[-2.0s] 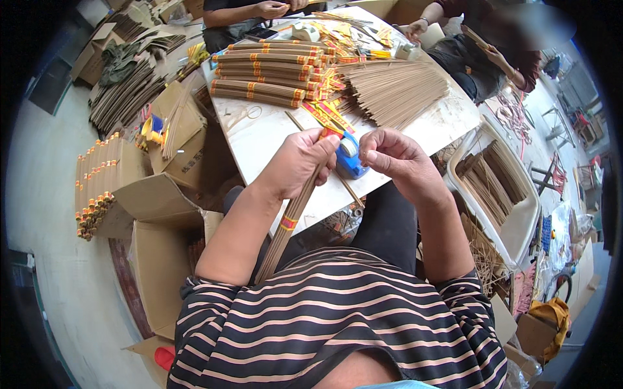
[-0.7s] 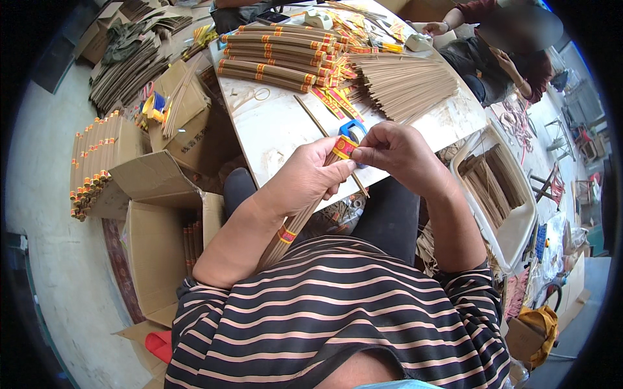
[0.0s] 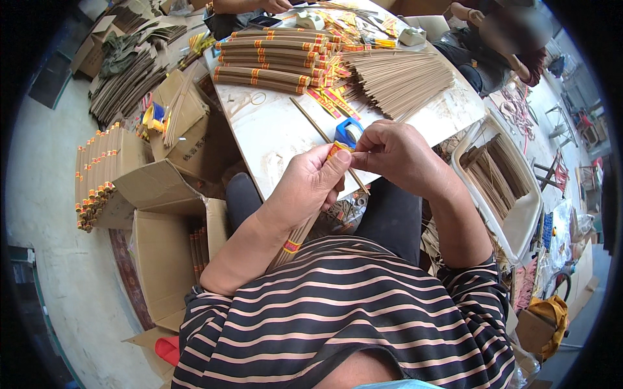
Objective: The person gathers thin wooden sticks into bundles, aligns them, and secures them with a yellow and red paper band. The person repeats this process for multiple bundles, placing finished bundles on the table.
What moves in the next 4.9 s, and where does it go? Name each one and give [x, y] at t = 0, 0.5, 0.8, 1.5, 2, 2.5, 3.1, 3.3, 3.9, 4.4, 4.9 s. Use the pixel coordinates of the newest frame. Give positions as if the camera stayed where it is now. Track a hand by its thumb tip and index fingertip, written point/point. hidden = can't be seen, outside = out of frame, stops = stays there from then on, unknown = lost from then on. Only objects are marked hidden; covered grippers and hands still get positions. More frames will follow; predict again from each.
bundle of thin wooden sticks: [308, 216] [311, 213] [310, 211] [309, 210] [308, 206] [304, 200] [278, 142] [279, 144] [360, 123] [282, 157] [282, 174]
left hand: [349, 155]/[353, 167] [336, 147]/[350, 164] [331, 144]/[351, 156] [325, 147]/[343, 140] [314, 144]/[341, 127] [309, 141]/[340, 123] [293, 113]/[285, 86] [290, 104]/[283, 88] [242, 148]/[259, 141] [230, 88]/[235, 79] [236, 95]/[239, 80]
right hand: [350, 163]/[366, 157] [346, 163]/[362, 157] [342, 161]/[357, 155] [339, 163]/[349, 142] [338, 167]/[329, 156] [336, 153]/[325, 151] [337, 135]/[327, 140] [333, 139]/[324, 145] [351, 118]/[340, 106] [292, 193]/[308, 187] [281, 205]/[297, 201]

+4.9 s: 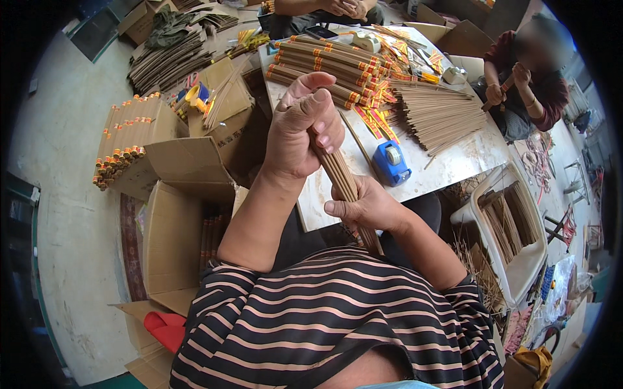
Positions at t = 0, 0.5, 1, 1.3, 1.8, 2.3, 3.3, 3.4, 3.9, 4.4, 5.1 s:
bundle of thin wooden sticks: [339, 173] [339, 164] [335, 135] [340, 128] [339, 140] [354, 179] [327, 232] [328, 232] [318, 222] [316, 217] [313, 212]
left hand: [324, 91]/[325, 80] [325, 85]/[318, 72] [369, 106]/[352, 79] [389, 132]/[329, 59] [384, 141]/[363, 139] [369, 198]/[367, 170] [350, 199]/[357, 219] [352, 202]/[357, 222] [339, 190]/[345, 210] unknown
right hand: [325, 203]/[338, 203] [325, 188]/[340, 181] [315, 167]/[318, 151] [321, 165]/[321, 147] [315, 171]/[316, 152] [344, 183]/[355, 161] [359, 204]/[349, 191] [358, 206]/[349, 194] [387, 129]/[395, 128] [394, 134]/[396, 133] [374, 137]/[383, 134]

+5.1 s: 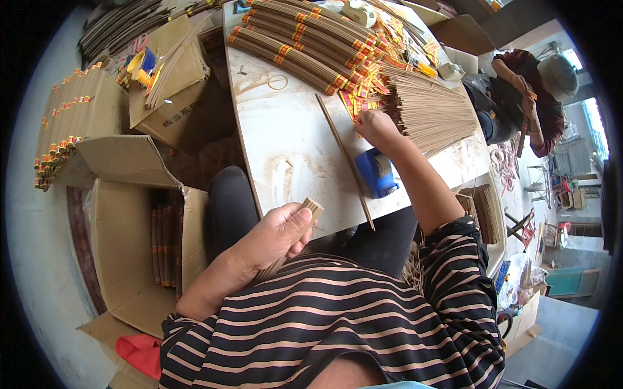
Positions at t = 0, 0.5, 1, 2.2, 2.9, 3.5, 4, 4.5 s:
bundle of thin wooden sticks: [286, 243] [286, 247] [295, 245] [285, 252] [278, 258] [291, 267] [303, 273] [303, 273]
yellow and red paper band: hidden hidden [365, 117] [362, 96] [340, 191] [335, 253] [368, 275] [367, 286]
yellow and red paper band: hidden hidden hidden [365, 130] [295, 255] stops
yellow and red paper band: [360, 109] [369, 119] [378, 131] stops
left hand: [309, 208]/[315, 225] [308, 213]/[314, 230] [318, 210]/[322, 226] [307, 218]/[314, 232] [296, 218]/[309, 229] [314, 223]/[322, 237] [331, 237]/[339, 233] [331, 238]/[341, 239]
right hand: [354, 128]/[363, 125] [359, 124]/[369, 118] [444, 180]/[444, 179] [365, 115]/[369, 129] [349, 196]/[354, 193] [329, 247]/[327, 238] [354, 253]/[345, 250] [354, 253]/[349, 250]

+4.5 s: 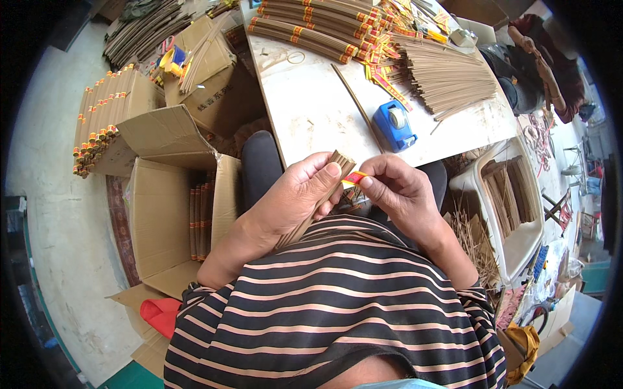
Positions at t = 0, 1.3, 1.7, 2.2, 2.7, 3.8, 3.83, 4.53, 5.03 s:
bundle of thin wooden sticks: [313, 202] [323, 203] [326, 201] [346, 199] [360, 212] [352, 203] [352, 203] [352, 203] [350, 198]
yellow and red paper band: [355, 178] [349, 174] [353, 177] [358, 181] [365, 198] [371, 195] [372, 197] [374, 202] [372, 195]
left hand: [337, 163]/[351, 172] [338, 170]/[357, 183] [340, 171]/[359, 179] [358, 191]/[358, 161] [373, 205]/[368, 160] [366, 194]/[347, 150] [366, 194]/[348, 151] [364, 195]/[352, 157] [365, 190]/[339, 148]
right hand: [361, 179]/[358, 180] [348, 183]/[359, 189] [348, 178]/[365, 175] [362, 194]/[361, 188] [374, 215]/[374, 206] [368, 203]/[373, 191] [367, 205]/[372, 193] [366, 208]/[378, 209] [366, 196]/[384, 192]

